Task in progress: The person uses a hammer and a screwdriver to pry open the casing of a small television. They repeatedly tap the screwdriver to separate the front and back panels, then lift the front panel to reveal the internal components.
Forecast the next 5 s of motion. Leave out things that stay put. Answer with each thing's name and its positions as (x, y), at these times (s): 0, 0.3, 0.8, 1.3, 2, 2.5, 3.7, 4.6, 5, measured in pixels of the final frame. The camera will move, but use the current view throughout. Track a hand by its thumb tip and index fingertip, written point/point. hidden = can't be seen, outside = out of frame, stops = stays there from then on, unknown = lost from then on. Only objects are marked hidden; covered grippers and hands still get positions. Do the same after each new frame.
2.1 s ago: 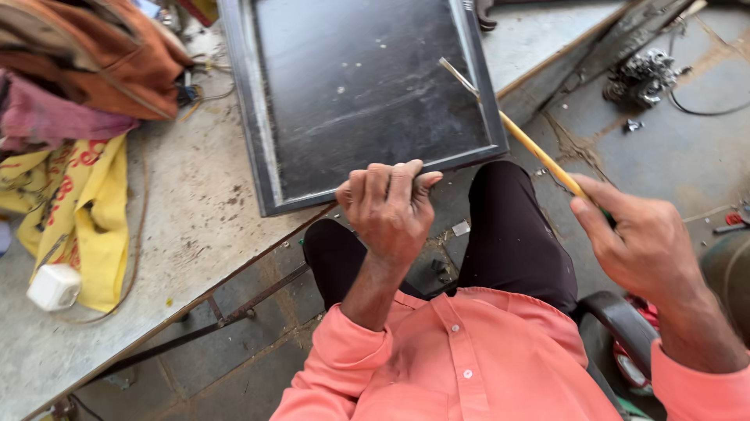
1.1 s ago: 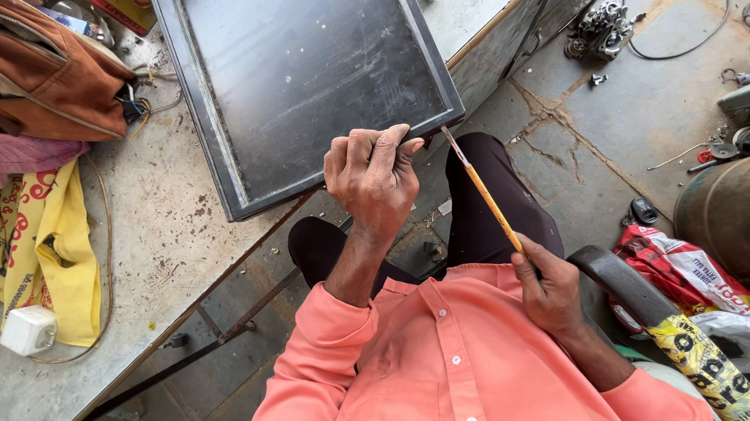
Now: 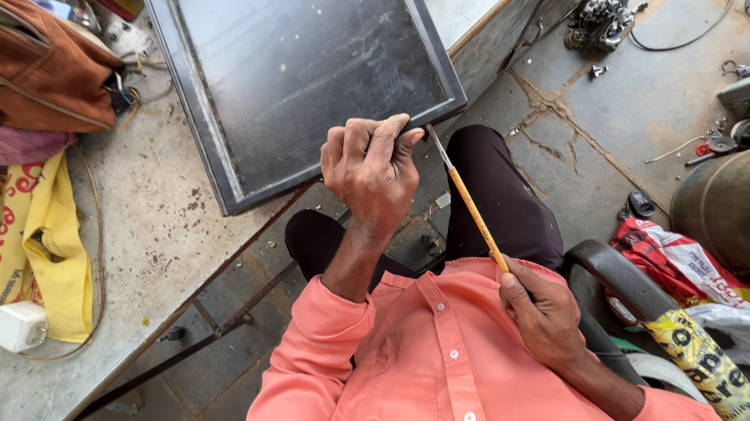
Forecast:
long yellow screwdriver with green handle: (483, 230) (459, 195) (540, 239) (490, 235) (449, 238) (417, 235) (452, 233) (425, 253) (440, 277)
black plastic TV front bezel: (314, 174) (314, 168) (313, 179) (359, 156) (345, 157) (349, 155) (357, 151) stops
silver-framed LCD screen panel: (305, 53) (303, 51) (309, 61) (311, 61) (303, 75) (305, 74) (329, 84) (337, 90) (342, 94)
left hand: (424, 122)/(404, 113) (424, 122)/(406, 115) (422, 121)/(399, 110) (338, 151)/(328, 125) (326, 168)/(312, 162) (327, 173)/(310, 163) (305, 183)/(288, 175) stops
right hand: (508, 280)/(497, 258) (467, 218)/(453, 210) (564, 266)/(534, 262) (509, 277)/(495, 257) (462, 275)/(459, 269) (420, 267)/(418, 268) (468, 280)/(466, 278) (447, 294)/(447, 302) (466, 326)/(458, 336)

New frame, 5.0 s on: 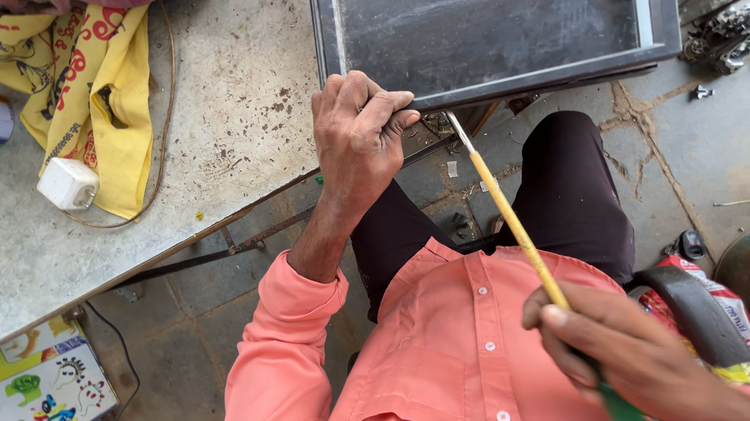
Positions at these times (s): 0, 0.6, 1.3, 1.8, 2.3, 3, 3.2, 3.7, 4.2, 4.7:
long yellow screwdriver with green handle: (531, 251) (436, 169) (508, 202) (508, 213) (530, 203) (515, 229) (510, 224) (505, 226) (509, 228) (583, 198)
black plastic TV front bezel: (498, 89) (477, 52) outside outside outside hidden hidden hidden hidden hidden
silver-framed LCD screen panel: (486, 18) outside outside outside outside outside outside outside outside outside
black plastic TV back casing: (586, 82) (586, 82) (586, 82) (586, 82) (586, 82) (586, 82) (586, 82) outside (307, 13) (312, 32)
left hand: (423, 110)/(409, 97) (410, 91)/(393, 77) outside outside outside (428, 128)/(387, 68) (400, 127)/(389, 86) (423, 111)/(436, 85) (439, 101)/(450, 78) (439, 106)/(440, 91)
right hand: (551, 309)/(532, 316) (448, 200)/(463, 200) (508, 242)/(507, 243) (505, 244)/(510, 243) (525, 240)/(526, 241) (536, 260)/(528, 240) (539, 255)/(533, 234) (528, 251)/(524, 231) (527, 249)/(529, 235) (587, 238)/(595, 218)

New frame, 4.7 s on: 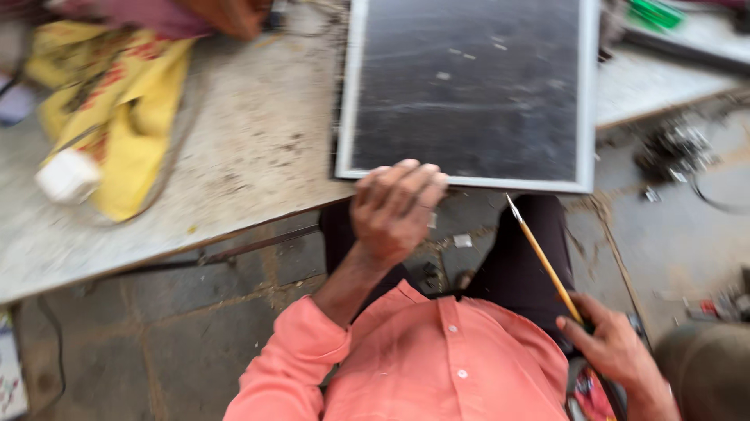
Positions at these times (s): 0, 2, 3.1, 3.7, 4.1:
long yellow screwdriver with green handle: (557, 281) hidden outside hidden hidden
silver-framed LCD screen panel: (469, 64) (452, 60) (461, 43) (454, 117) (451, 135)
black plastic TV back casing: (337, 99) outside (323, 30) (332, 197) (361, 224)
left hand: (439, 184)/(442, 173) (331, 104)/(334, 98) (333, 101)/(339, 91) (420, 259)/(392, 217) (419, 261)/(413, 232)

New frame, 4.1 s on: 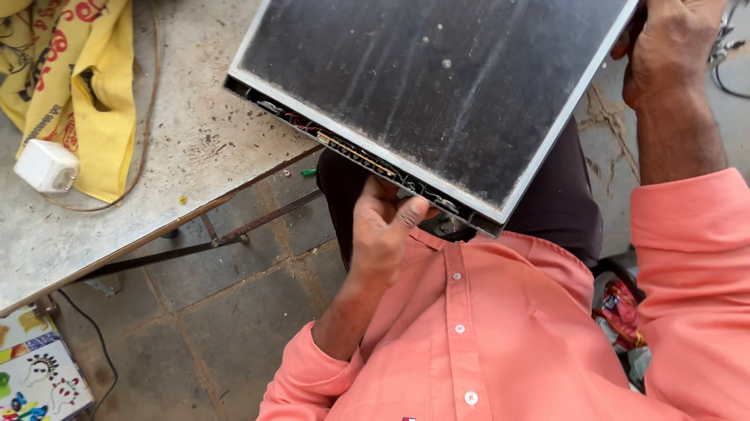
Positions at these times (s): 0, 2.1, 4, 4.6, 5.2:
silver-framed LCD screen panel: (439, 64) (438, 54) (443, 23) (444, 18) (413, 16)
black plastic TV back casing: (352, 160) (369, 153) (404, 161) (416, 173) (444, 155)
left hand: (420, 199)/(410, 172) (407, 165)/(407, 152) (451, 157)/(449, 140) (477, 161)/(488, 153) (511, 127)/(524, 113)
right hand: outside (459, 110)/(452, 70) outside outside outside

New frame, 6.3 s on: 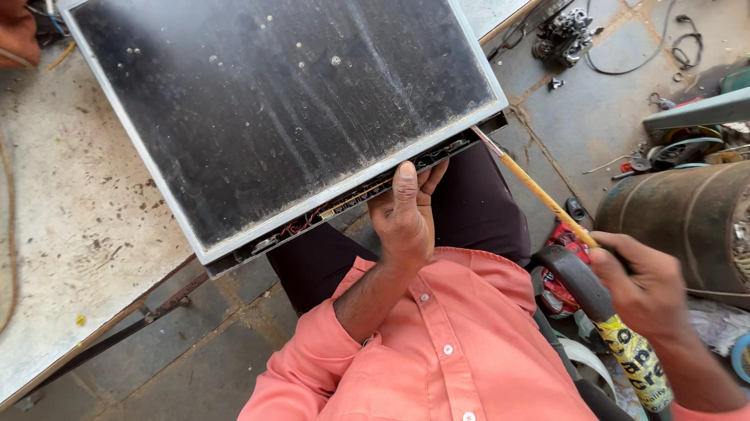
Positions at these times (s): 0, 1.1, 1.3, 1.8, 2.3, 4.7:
long yellow screwdriver with green handle: (565, 218) (518, 202) (514, 202) (540, 189) (653, 80) (531, 28)
silver-framed LCD screen panel: (287, 88) (327, 70) (335, 68) (348, 42) (271, 5) outside
black plastic TV back casing: (352, 205) (510, 105) (510, 105) (510, 105) (510, 105) (308, 75)
left hand: (406, 172)/(412, 152) (467, 114)/(469, 39) (461, 91)/(472, 50) (478, 32)/(471, 21) (448, 14)/outside outside
right hand: (594, 251)/(588, 236) (540, 232)/(533, 228) (536, 231)/(528, 228) (573, 219)/(567, 217) (552, 133)/(562, 109) (435, 148)/(453, 112)

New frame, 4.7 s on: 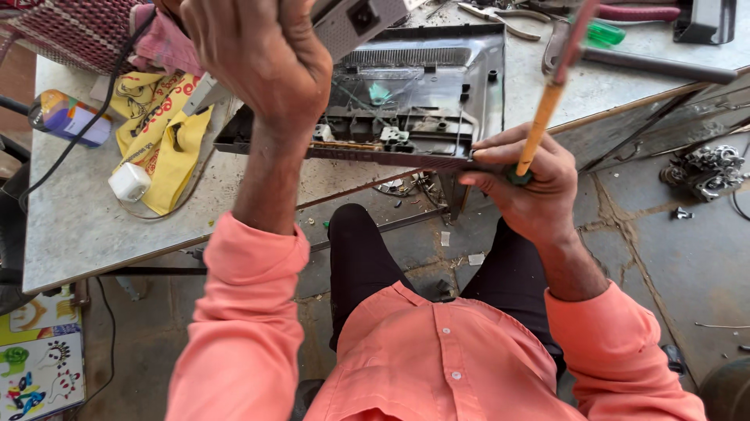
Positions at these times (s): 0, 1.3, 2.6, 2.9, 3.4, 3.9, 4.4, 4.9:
long yellow screwdriver with green handle: (546, 105) (481, 8) (514, 25) stops
silver-framed LCD screen panel: (334, 29) (316, 124) (205, 172) (171, 192) (178, 216) (180, 227) (213, 191) (253, 150)
black plastic TV back casing: (381, 99) (393, 137) (393, 137) (393, 137) (413, 143) (417, 136) (467, 131) (484, 148)
left hand: outside (239, 233)/(215, 199) (265, 239)/(186, 223) (208, 286)/(213, 276) (173, 325)/(195, 314) (152, 340)/(167, 334) (165, 299)/(184, 287) (195, 227)/(217, 214)
right hand: (458, 177)/(476, 152) (495, 13)/(448, 19) (189, 113)/(189, 85) (239, 240)/(221, 171) (491, 104)/(516, 80) (497, 96)/(503, 99) (562, 110)/(557, 104) (587, 127)/(588, 110)

